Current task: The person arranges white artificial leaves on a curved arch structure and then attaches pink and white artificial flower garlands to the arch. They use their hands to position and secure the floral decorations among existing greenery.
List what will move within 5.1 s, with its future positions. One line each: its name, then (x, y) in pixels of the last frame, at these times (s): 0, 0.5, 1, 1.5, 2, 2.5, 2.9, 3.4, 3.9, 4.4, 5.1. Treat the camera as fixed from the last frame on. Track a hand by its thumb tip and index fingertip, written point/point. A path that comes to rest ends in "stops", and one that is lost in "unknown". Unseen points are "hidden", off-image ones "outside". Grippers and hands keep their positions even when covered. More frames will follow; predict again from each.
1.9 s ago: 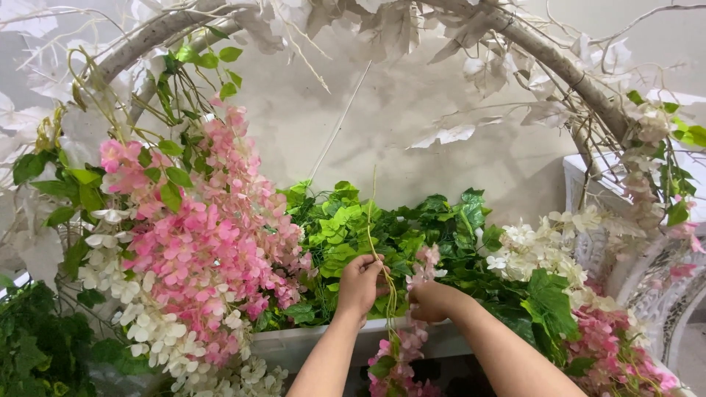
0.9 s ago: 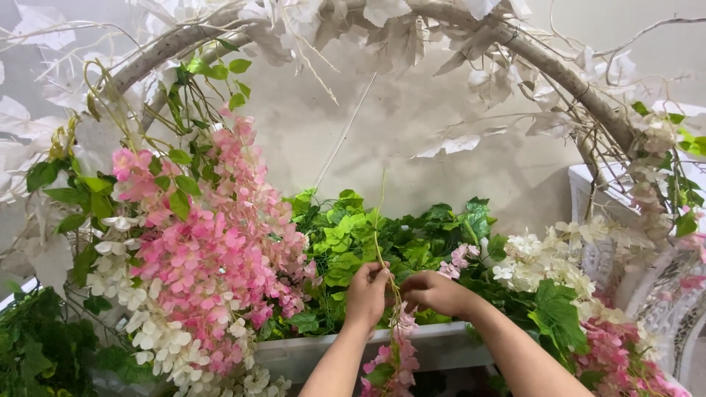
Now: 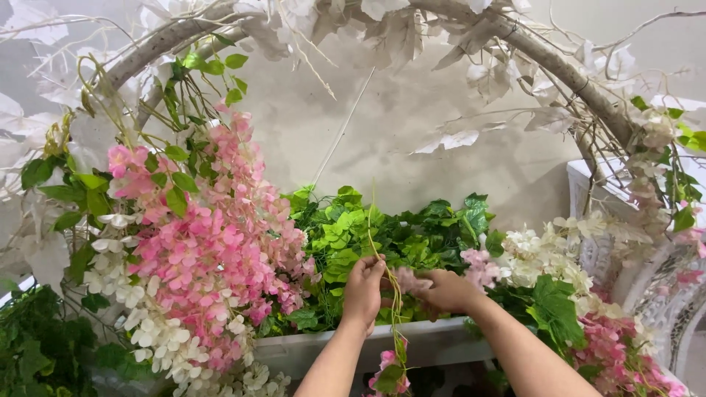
bright pink wisteria garland with green stem: (392, 366) (414, 370) (410, 374) (402, 376) (411, 372) (406, 372) (406, 365) (409, 365) (411, 368) (393, 365) (402, 363)
pale pink flower strand: (424, 282) (493, 305) stops
left hand: (381, 262)/(385, 260) (411, 274)/(419, 282) (414, 281)/(434, 293) (416, 285)/(429, 302) (412, 291)/(424, 297) (418, 305)/(426, 311) (410, 304)/(414, 309) (395, 292)/(406, 305) (379, 286)/(389, 303) (380, 291)/(387, 312) (391, 276)/(412, 288)
right hand: (413, 290)/(411, 275) (410, 262)/(398, 270) (419, 253)/(407, 268) (414, 252)/(415, 275) (427, 253)/(419, 231) (405, 263)/(405, 236) (400, 267)/(398, 264) (393, 293)/(406, 308) (382, 286)/(393, 315) (382, 288)/(399, 326) (385, 290)/(386, 296)

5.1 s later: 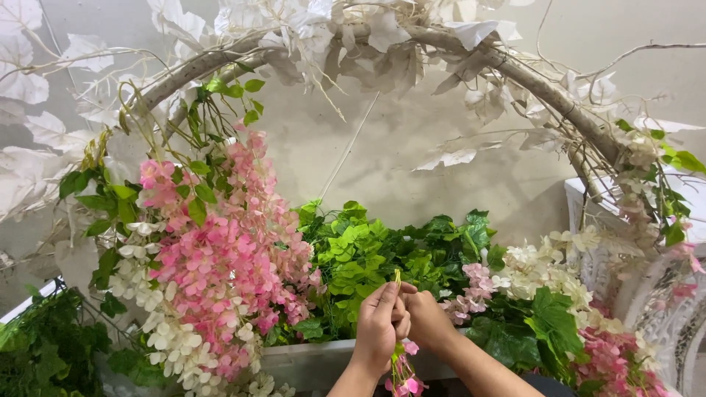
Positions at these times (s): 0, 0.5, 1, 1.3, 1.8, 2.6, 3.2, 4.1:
bright pink wisteria garland with green stem: (404, 367) (406, 365) (401, 360) (401, 363) (398, 362) (399, 362) (400, 359) (405, 337)
left hand: (393, 283)/(414, 294) (396, 281)/(420, 286) (385, 278)/(410, 284) (382, 278)/(407, 280) (375, 275)/(399, 276) (391, 282)/(402, 294) (389, 279)/(408, 289) (395, 295)/(412, 302)
right hand: (388, 299)/(389, 304) (394, 287)/(404, 267) (398, 285)/(394, 286) (397, 293)/(395, 313) (386, 294)/(376, 309) (400, 276)/(400, 312) (384, 312)/(388, 317) (384, 330)/(390, 341)

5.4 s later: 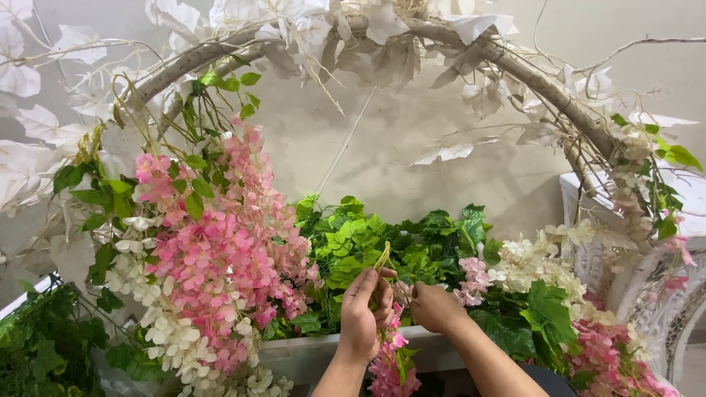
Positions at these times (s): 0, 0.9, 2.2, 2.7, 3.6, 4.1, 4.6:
bright pink wisteria garland with green stem: (393, 355) (414, 345) (406, 349) (411, 344) (406, 347) (396, 355) (355, 300)
left hand: (373, 272)/(394, 276) (392, 271)/(416, 268) (394, 279)/(409, 283) (387, 274)/(402, 268) (415, 285)/(425, 279) (408, 272)/(415, 265) (344, 225)/(357, 213)
right hand: (416, 301)/(417, 305) (420, 315)/(420, 314) (424, 272)/(432, 291) (412, 277)/(427, 256) (412, 252)/(392, 252) (405, 250)/(387, 241) (342, 207)/(326, 201)

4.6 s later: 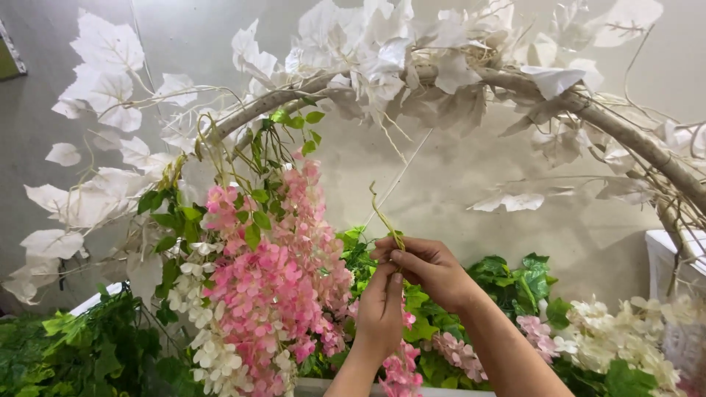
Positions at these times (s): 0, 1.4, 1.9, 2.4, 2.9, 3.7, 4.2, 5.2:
bright pink wisteria garland with green stem: (403, 358) (331, 260) (327, 259) (328, 259) (325, 236) (326, 233) (327, 226) (330, 221)
left hand: (397, 274)/(411, 261) (324, 180)/(341, 169) (322, 174)/(337, 161) (322, 178)/(337, 169) (303, 137)/(317, 129) (302, 125)/(315, 119) (302, 129)/(315, 123) (308, 128)/(320, 120)
right hand: (396, 254)/(379, 244) (321, 164)/(308, 158) (319, 161)/(304, 154) (321, 159)/(309, 150) (322, 157)/(319, 139) (317, 168)/(314, 130) (330, 152)/(325, 136) (316, 116)/(317, 107)

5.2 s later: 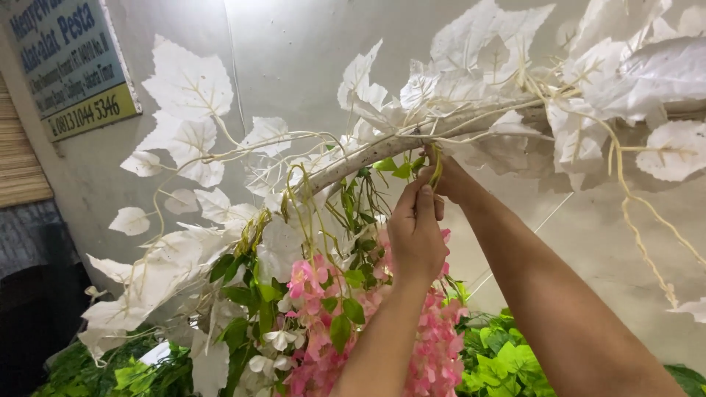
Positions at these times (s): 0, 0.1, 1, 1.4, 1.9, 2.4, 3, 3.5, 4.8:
bright pink wisteria garland with green stem: (437, 314) (437, 316) (442, 302) (456, 299) (475, 302) (473, 299) (493, 315) (469, 306) (464, 293)
left hand: (422, 190)/(436, 177) (422, 194)/(434, 182) (424, 178)/(430, 184) (440, 231)/(438, 237) (462, 253)/(461, 261) (448, 260)/(452, 271) (437, 312)/(425, 288) (491, 389)/(437, 351) (451, 388)/(444, 392)
right hand: (413, 161)/(414, 149) (411, 161)/(411, 151) (423, 241)/(422, 244) (468, 238)/(460, 243) (462, 356)/(459, 343) (489, 325)/(492, 339) (549, 340)/(558, 353) outside outside

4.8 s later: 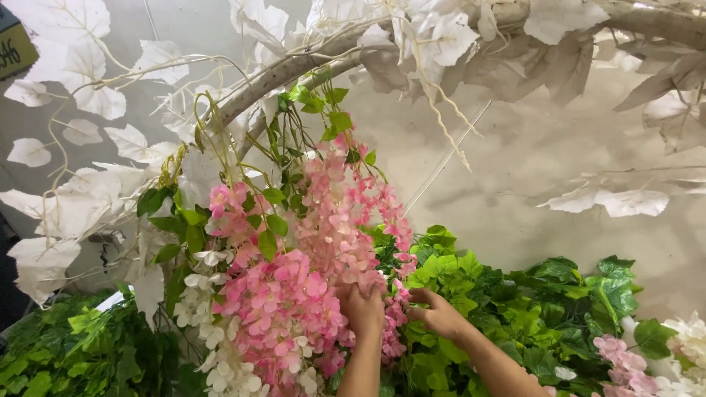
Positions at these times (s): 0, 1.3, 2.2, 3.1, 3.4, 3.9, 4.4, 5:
bright pink wisteria garland with green stem: (386, 210) (405, 209) (396, 219) (384, 222) (388, 226) (399, 235) (386, 225) (386, 225)
pale pink flower strand: (624, 377) (624, 377) (624, 377) (624, 377) (624, 377) (624, 377) (624, 377) outside
left hand: (375, 284)/(371, 289) (388, 297)/(391, 313) (395, 306)/(389, 315) (379, 297)/(376, 290) (410, 305)/(392, 294) (434, 322)/(413, 304) (475, 339)/(453, 316) outside/(562, 377)
right hand: (407, 312)/(406, 293) (432, 279)/(431, 278) (434, 291)/(450, 285) (437, 299)/(441, 296) (431, 305)/(432, 298) (450, 324)/(461, 302) (519, 337)/(530, 316) outside

